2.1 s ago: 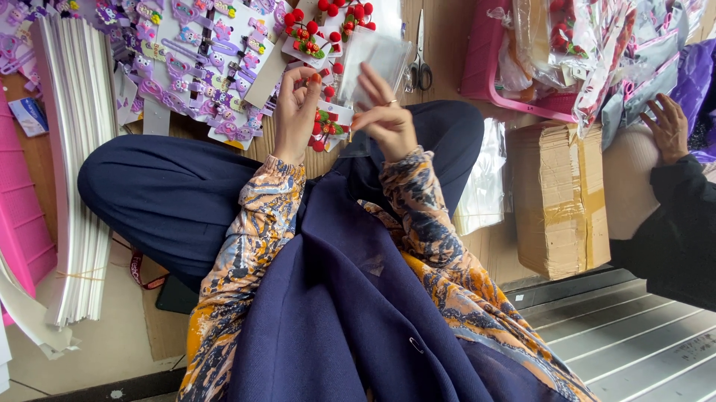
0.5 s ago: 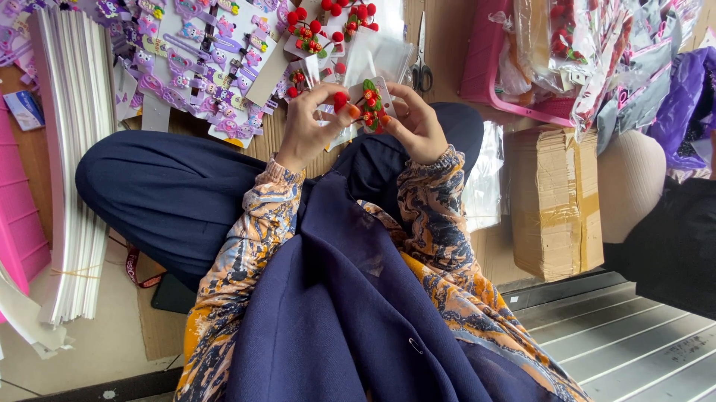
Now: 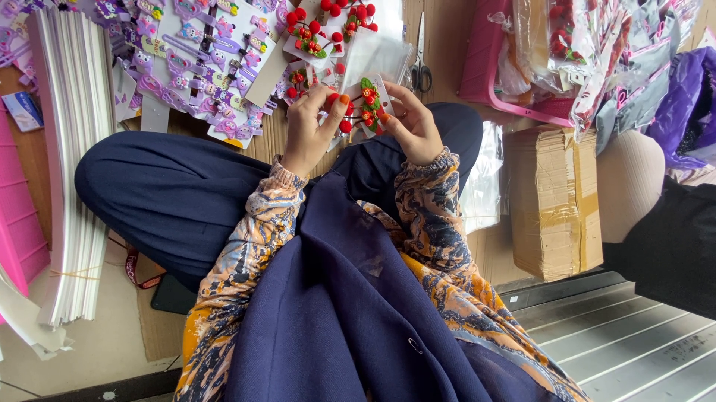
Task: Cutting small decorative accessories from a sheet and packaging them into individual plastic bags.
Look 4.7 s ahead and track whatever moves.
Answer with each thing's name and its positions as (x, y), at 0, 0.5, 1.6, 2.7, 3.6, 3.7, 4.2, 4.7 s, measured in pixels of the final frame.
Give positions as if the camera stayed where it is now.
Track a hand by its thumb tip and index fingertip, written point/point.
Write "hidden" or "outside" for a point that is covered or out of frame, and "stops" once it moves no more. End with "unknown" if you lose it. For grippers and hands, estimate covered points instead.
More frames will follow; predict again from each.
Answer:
white card with red cherry hair clips: (365, 106) (369, 104) (429, 82) (380, 94) (387, 100) (391, 92) (381, 105) (376, 112)
small clear plastic bag: (333, 103) (333, 101) (364, 98) (369, 135) (358, 136) (358, 134) (363, 143) (370, 152)
left hand: (345, 97)/(340, 109) (355, 105)/(347, 97) (360, 115)/(358, 88) (366, 136)/(370, 101) (359, 129)/(366, 100) (359, 129)/(365, 96) (362, 130)/(378, 110) (366, 158)/(374, 125)
right hand: (383, 115)/(381, 81) (385, 113)/(386, 77) (430, 90)/(439, 73) (401, 98)/(385, 74) (406, 97)/(400, 85) (409, 93)/(404, 78) (395, 100)/(387, 84) (387, 106)/(380, 95)

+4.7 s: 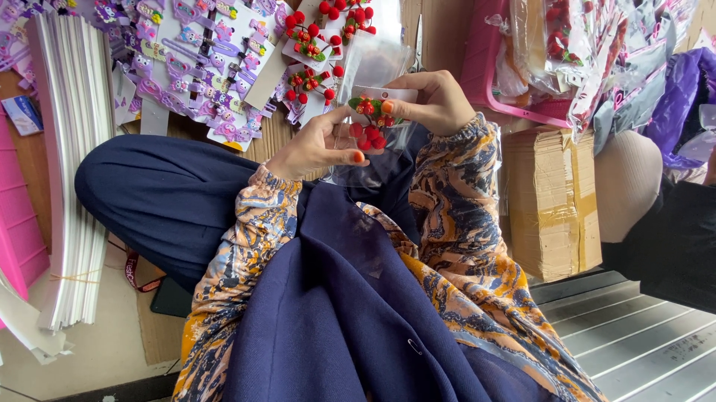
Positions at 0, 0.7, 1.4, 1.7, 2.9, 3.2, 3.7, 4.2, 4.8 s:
white card with red cherry hair clips: (373, 114) (370, 123) (363, 141) (360, 150) (336, 93) (332, 96) (333, 103) (333, 114) (335, 110)
small clear plastic bag: (367, 154) (369, 147) (365, 152) (363, 160) (336, 102) (333, 103) (333, 107) stops
left hand: (363, 160)/(371, 127) (367, 147)/(356, 72) (365, 145)/(366, 83) (361, 129)/(358, 113) (335, 102)/(327, 75) (331, 96)/(334, 93) (317, 83)/(332, 76) (323, 87)/(336, 84) (327, 94)/(337, 80)
right hand: (384, 108)/(377, 97) (384, 111)/(386, 104) (377, 125)/(377, 121) (377, 138)/(367, 127) (374, 112)/(364, 110) (366, 127)/(352, 117) (370, 127)/(354, 117) stops

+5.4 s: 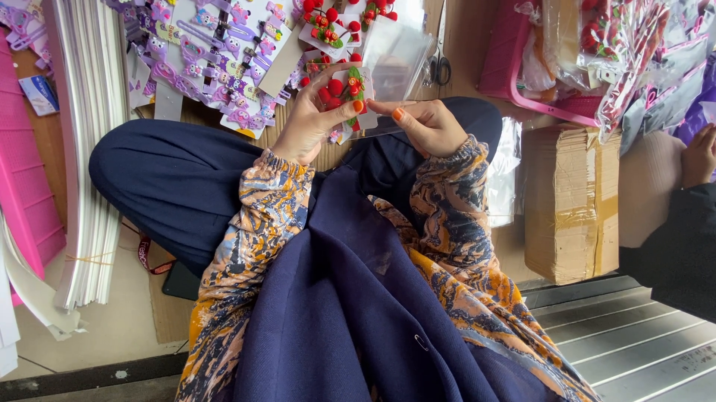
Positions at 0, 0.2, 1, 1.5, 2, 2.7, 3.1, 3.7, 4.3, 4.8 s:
white card with red cherry hair clips: (348, 96) (349, 96) (341, 89) (360, 120) (354, 118) (346, 119) (332, 114) (364, 141) (363, 142) (397, 107)
small clear plastic bag: (345, 98) (343, 98) (338, 90) (362, 118) (354, 116) (350, 118) (335, 113) (365, 139) (364, 140) (397, 110)
left hand: (360, 106)/(354, 67) (356, 95)/(353, 63) (355, 95)/(338, 58) (341, 82)/(349, 75) (331, 85)/(336, 78) (330, 77)/(338, 60) (301, 71)/(321, 78) (354, 106)/(363, 94) (366, 122)/(370, 108) (317, 88)/(312, 88)
right hand: (397, 113)/(371, 106) (392, 115)/(375, 109) (379, 95)/(371, 92) (391, 86)/(379, 84) (389, 77)/(376, 92) (385, 88)/(376, 71) (372, 82)/(363, 84) (388, 105)/(389, 95) (379, 119)/(381, 109) (419, 96)/(422, 91)

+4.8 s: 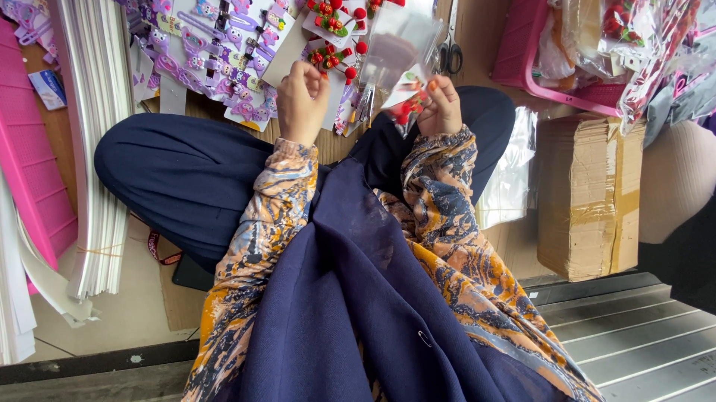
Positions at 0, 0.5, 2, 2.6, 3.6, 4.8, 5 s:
white card with red cherry hair clips: (407, 97) (412, 89) (367, 123) (361, 119) (353, 109) (362, 131) (363, 132)
small clear plastic bag: (407, 99) (412, 92) (369, 124) (365, 120) (355, 109) (364, 131) (365, 132)
long white paper strip: hidden (351, 58) (380, 43) (373, 41) (356, 35) (386, 36) (390, 35)
small metal and yellow stapler: (362, 108) (362, 108) hidden hidden hidden (393, 77) (395, 78)
left hand: (324, 78)/(318, 79) (331, 100)/(335, 92) (362, 85)/(363, 80) (358, 88)/(355, 82) (345, 78)/(340, 71) (365, 97)/(363, 89) (365, 98)/(364, 90)
right hand: (430, 85)/(434, 79) (436, 79)/(441, 70) (384, 100)/(384, 92) (381, 96)/(380, 85) (366, 102)/(364, 86) (377, 69)/(375, 65) (378, 69)/(378, 64)

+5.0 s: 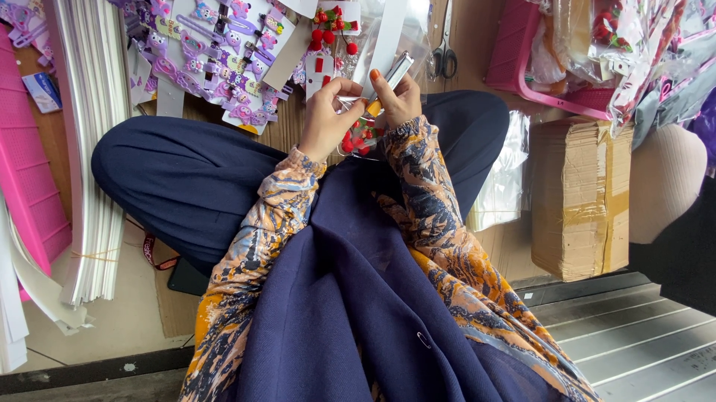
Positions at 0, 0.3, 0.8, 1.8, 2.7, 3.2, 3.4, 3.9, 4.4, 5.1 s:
white card with red cherry hair clips: (360, 135) (357, 137) (349, 139) (330, 118) (330, 119) (340, 127) (346, 139) (337, 130) stops
small clear plastic bag: (362, 135) (359, 137) (351, 139) (334, 118) (334, 119) (345, 127) (348, 137) (339, 130) stops
long white paper strip: (387, 40) (385, 40) (375, 47) (347, 45) (342, 45) (353, 48) (360, 50) (346, 63) stops
small clear plastic bag: hidden hidden hidden (389, 56) (389, 56) (386, 58) (401, 60) (389, 70) (232, 28) (231, 52)
white card with red cherry hair clips: (332, 26) (332, 26) (332, 26) (332, 26) (332, 26) (332, 26) (332, 26) (332, 26) (327, 25) (315, 21)
left hand: (362, 102)/(360, 94) (375, 109)/(352, 108) (363, 109)/(352, 90) (325, 78)/(318, 61) (323, 80)/(319, 64) (335, 91)/(334, 79) (347, 103)/(346, 95) (295, 59)/(336, 85) (245, 45)/(245, 31) (224, 68)/(197, 15)
right hand: (374, 74)/(374, 69) (367, 76)/(367, 69) (379, 72)/(376, 71) (328, 122)/(319, 115) (378, 94)/(365, 59) (400, 53)/(410, 27) (428, 26)/(428, 25) (362, 82)/(367, 80) (345, 21)/(344, 15) (331, 25)/outside

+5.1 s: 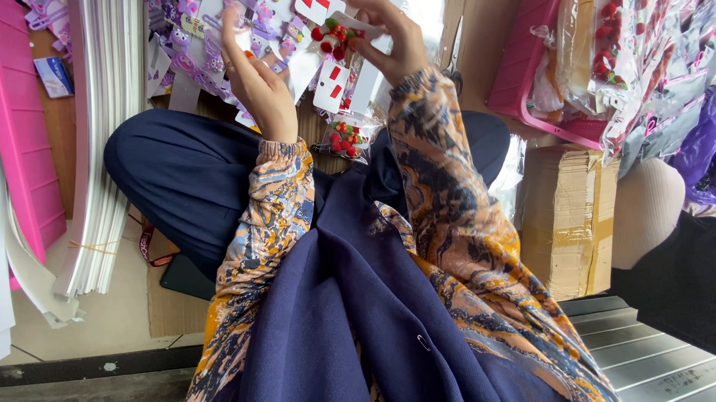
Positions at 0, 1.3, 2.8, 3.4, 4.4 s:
small clear plastic bag: (274, 56) (355, 117) (362, 111) (363, 111) (368, 104)
white card with red cherry hair clips: (341, 33) (362, 90) (369, 93) (365, 87) (365, 85)
left hand: (246, 69)/(229, 17) (343, 80)/(349, 75) (354, 84)/(359, 74) (338, 75)/(348, 71) (361, 89)/(359, 79)
right hand: (353, 38)/(352, 5) (389, 81)/(389, 80) (384, 76)/(384, 80) (391, 73)/(389, 65) (384, 88)/(381, 84)

